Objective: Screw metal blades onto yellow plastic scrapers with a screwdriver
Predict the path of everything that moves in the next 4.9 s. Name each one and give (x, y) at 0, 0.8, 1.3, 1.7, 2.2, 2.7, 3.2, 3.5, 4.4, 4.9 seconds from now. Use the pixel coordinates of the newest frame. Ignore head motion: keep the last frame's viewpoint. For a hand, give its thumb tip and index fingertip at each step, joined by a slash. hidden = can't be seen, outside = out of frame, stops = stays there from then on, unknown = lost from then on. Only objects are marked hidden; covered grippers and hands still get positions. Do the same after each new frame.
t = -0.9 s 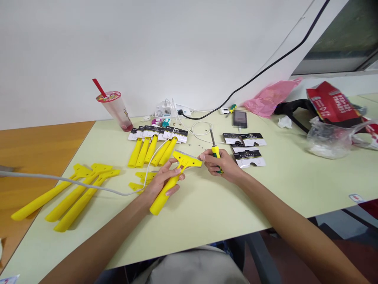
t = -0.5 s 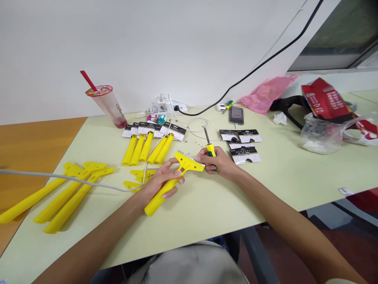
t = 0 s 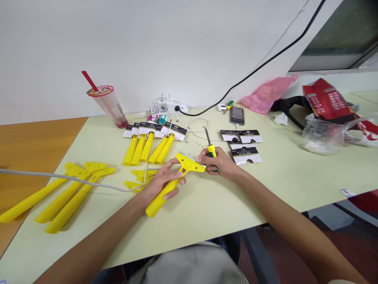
yellow plastic scraper: (171, 185) (167, 178) (167, 178) (174, 186) (177, 191) (178, 195) stops
yellow and green screwdriver: (211, 150) (214, 146) (214, 147) (214, 146) (201, 152) (200, 156) (195, 162) (194, 165) (193, 170) (191, 170)
left hand: (185, 172)/(180, 164) (177, 165)/(172, 156) (178, 165)/(173, 157) (189, 176)/(186, 169) (191, 180)/(191, 174) (194, 183)/(193, 178) (194, 184)/(194, 180) (194, 185)/(194, 179) (195, 186)/(193, 179) (194, 186)/(196, 175)
right hand: (196, 164)/(203, 161) (207, 157)/(200, 143) (207, 158)/(201, 143) (208, 158)/(201, 144) (194, 167)/(185, 157) (195, 174)/(183, 159) (192, 181)/(178, 168) (189, 181)/(178, 171) (187, 186)/(175, 175) (186, 186)/(173, 173)

